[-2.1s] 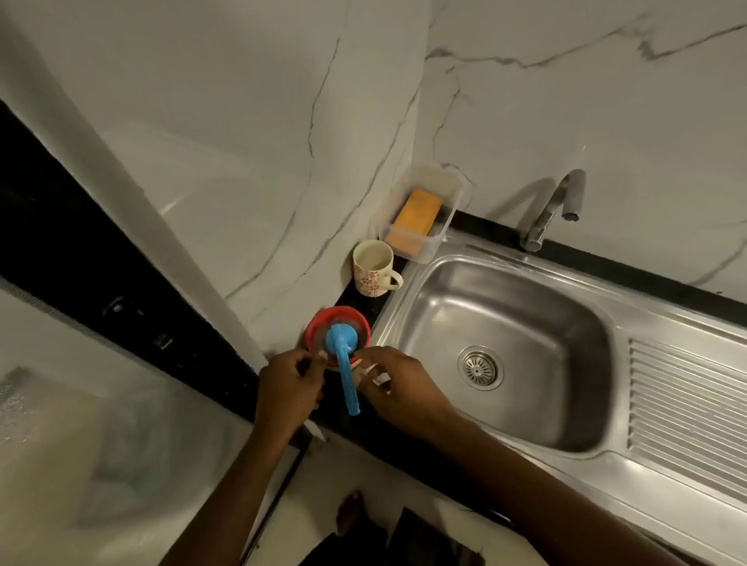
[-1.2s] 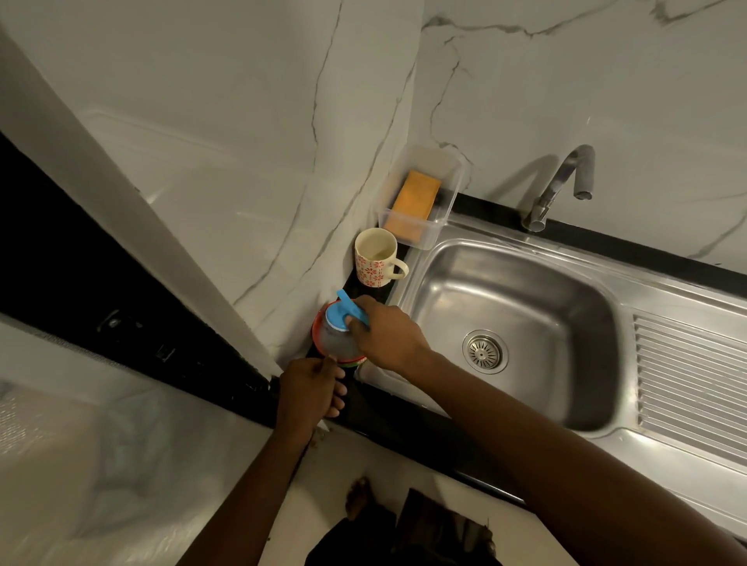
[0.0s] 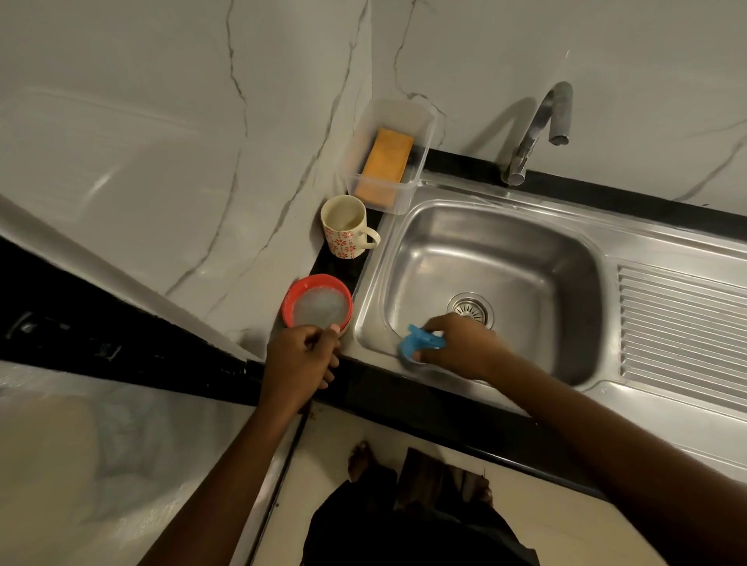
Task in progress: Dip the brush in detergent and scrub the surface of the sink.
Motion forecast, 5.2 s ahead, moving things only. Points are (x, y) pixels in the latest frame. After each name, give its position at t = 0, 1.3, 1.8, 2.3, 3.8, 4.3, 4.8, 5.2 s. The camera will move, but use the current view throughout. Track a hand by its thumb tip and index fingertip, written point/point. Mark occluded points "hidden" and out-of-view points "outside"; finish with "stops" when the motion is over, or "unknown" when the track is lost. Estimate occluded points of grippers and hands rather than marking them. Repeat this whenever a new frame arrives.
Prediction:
blue dish scrubbing brush: (421, 341) (480, 358) (556, 386) (598, 404) (688, 410) (676, 415) (689, 422) (665, 402)
left hand: (334, 327)/(335, 346) (399, 331)/(399, 351) (421, 329)/(420, 348) (461, 336)/(459, 354) (514, 351)/(511, 370) (529, 356)/(524, 374) (566, 370)/(560, 387) (599, 387)/(592, 404)
right hand: (411, 355)/(420, 331) (470, 371)/(479, 358) (544, 399)/(554, 381) (584, 416)/(589, 397) (673, 414)/(694, 404) (664, 422)/(682, 406) (674, 430)/(690, 413) (650, 412)/(661, 400)

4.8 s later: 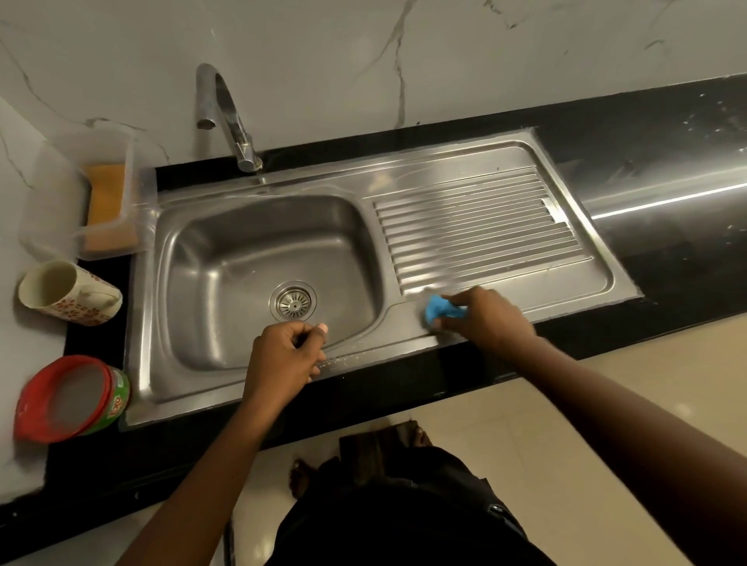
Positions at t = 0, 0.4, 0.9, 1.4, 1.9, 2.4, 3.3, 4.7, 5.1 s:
blue dish scrubbing brush: (442, 308) (422, 302) (453, 311) (522, 296) (501, 299) (494, 279) (565, 271) (520, 294) (622, 265)
left hand: (323, 324)/(326, 341) (358, 322)/(360, 339) (382, 320)/(385, 336) (392, 302)/(393, 320) (411, 294)/(409, 313) (445, 289)/(447, 304) (454, 283)/(455, 298) (491, 281)/(491, 299) (488, 282)/(488, 297)
right hand: (434, 321)/(448, 299) (412, 317)/(425, 300) (450, 326)/(457, 315) (518, 306)/(531, 292) (497, 305)/(508, 289) (488, 285)/(493, 272) (563, 278)/(568, 262) (517, 301)/(523, 293) (621, 270)/(632, 250)

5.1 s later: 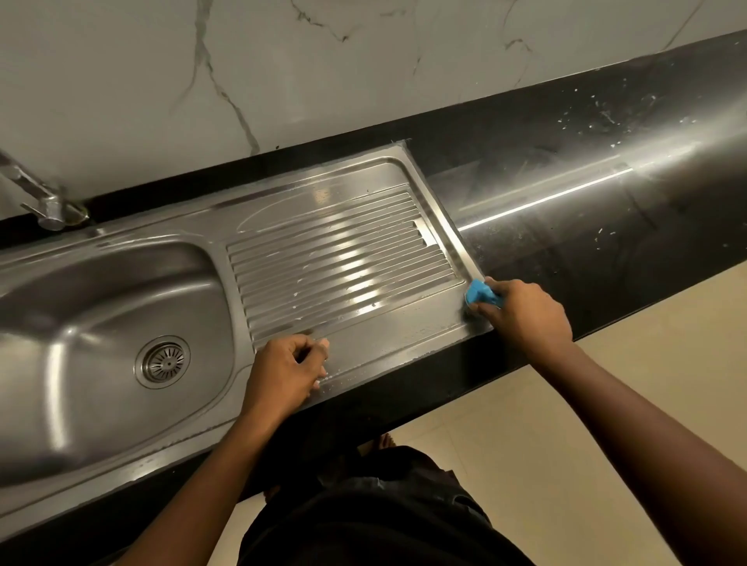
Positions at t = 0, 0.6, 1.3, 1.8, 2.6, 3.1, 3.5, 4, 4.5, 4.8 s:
blue dish scrubbing brush: (481, 294) (468, 280) (337, 312) (415, 285) (371, 304) (370, 306) (453, 274) (263, 341) (184, 360) (36, 390)
left hand: (325, 340)/(328, 356) (312, 342)/(316, 359) (273, 359)/(280, 374) (259, 368)/(265, 384) (244, 370)/(251, 388) (284, 353)/(288, 369) (289, 345)/(294, 363) (240, 360)/(247, 376) (105, 426)/(119, 443) (4, 465)/(25, 480)
right hand: (477, 302)/(492, 275) (465, 287)/(479, 259) (327, 321)/(339, 301) (410, 296)/(422, 276) (362, 312)/(377, 289) (362, 312)/(378, 287) (445, 284)/(459, 267) (262, 347)/(271, 309) (174, 366)/(185, 368) (25, 394)/(35, 400)

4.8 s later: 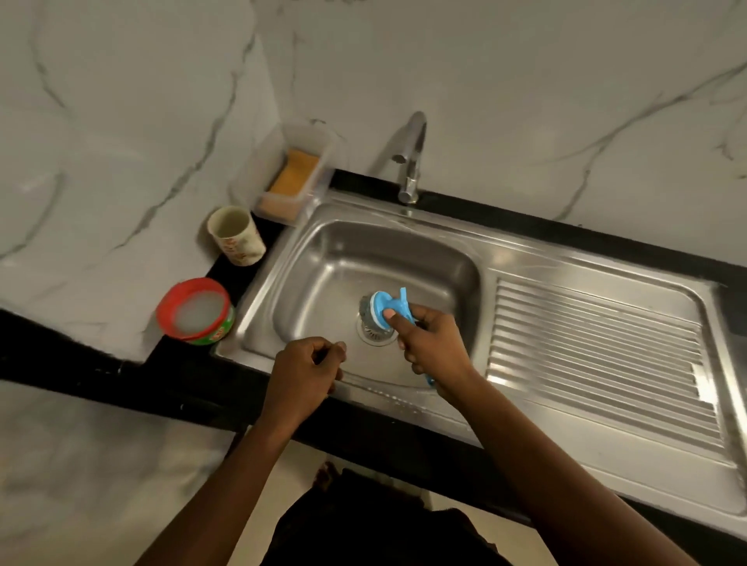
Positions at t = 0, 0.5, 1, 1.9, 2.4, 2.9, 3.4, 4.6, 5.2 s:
blue dish scrubbing brush: (394, 310) (231, 267) (189, 303) (316, 273) (541, 343) (493, 362) (500, 354) (689, 412) (697, 422)
left hand: (342, 342)/(345, 360) (251, 330)/(255, 352) (212, 340)/(216, 358) (294, 323)/(295, 345) (429, 343)/(420, 363) (451, 347)/(442, 366) (467, 354)/(457, 373) (509, 363)/(502, 381) (547, 383)/(541, 399)
right hand: (391, 310)/(386, 315) (230, 266)/(232, 267) (185, 300)/(191, 285) (315, 263)/(315, 276) (553, 337)/(540, 347) (491, 366)/(502, 342) (495, 356)/(507, 343) (687, 420)/(706, 409) (698, 431)/(717, 411)

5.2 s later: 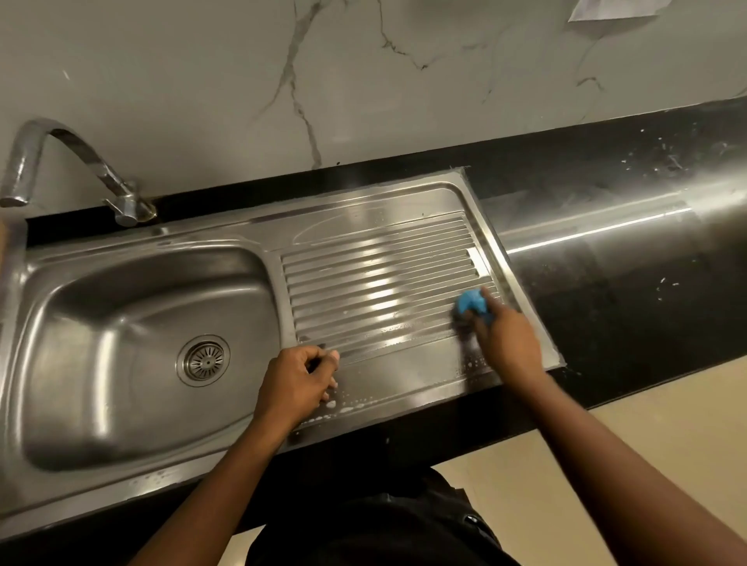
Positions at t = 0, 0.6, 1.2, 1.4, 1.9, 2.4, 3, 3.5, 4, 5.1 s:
blue dish scrubbing brush: (473, 303) (507, 298) (450, 289) (377, 310) (460, 287) (342, 315) (291, 325) (422, 284) (301, 312) (419, 273)
left hand: (337, 350)/(338, 368) (361, 346)/(364, 363) (356, 343)/(360, 358) (359, 335)/(363, 352) (334, 346)/(339, 362) (288, 368)/(293, 386) (263, 379)/(266, 400) (264, 376)/(266, 398) (272, 363)/(273, 386) (291, 359)/(293, 382)
right hand: (474, 312)/(483, 285) (505, 306)/(518, 284) (450, 293)/(460, 273) (383, 317)/(387, 285) (460, 294)/(470, 268) (343, 322)/(347, 289) (291, 335)/(299, 304) (418, 292)/(433, 271) (306, 321)/(311, 286) (417, 277)/(430, 256)

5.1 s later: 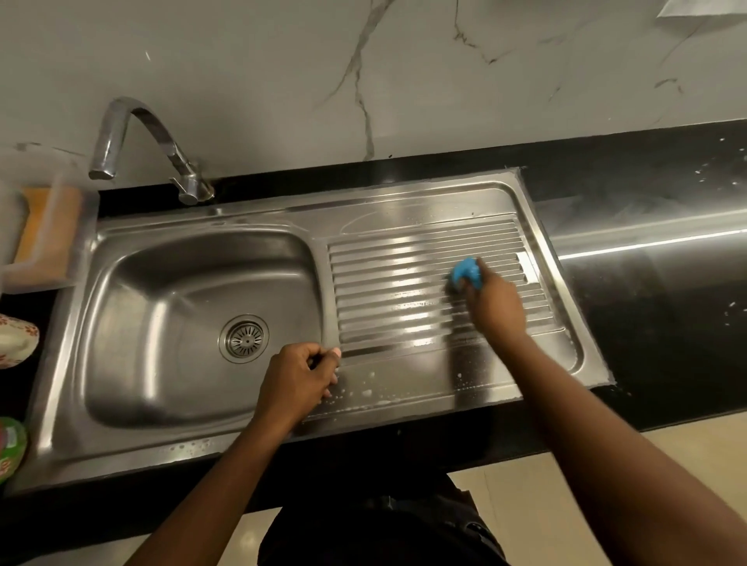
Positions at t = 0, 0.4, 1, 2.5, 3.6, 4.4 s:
blue dish scrubbing brush: (467, 273) (417, 280) (534, 265) (508, 247) (374, 278) (384, 276)
left hand: (337, 348)/(337, 370) (355, 340)/(355, 360) (388, 330)/(389, 348) (389, 323)/(391, 338) (350, 327)/(350, 347) (320, 335)/(319, 356)
right hand: (465, 277)/(479, 258) (419, 285)/(429, 260) (536, 273)/(547, 254) (507, 251)/(518, 233) (378, 289)/(387, 256) (383, 283)/(396, 256)

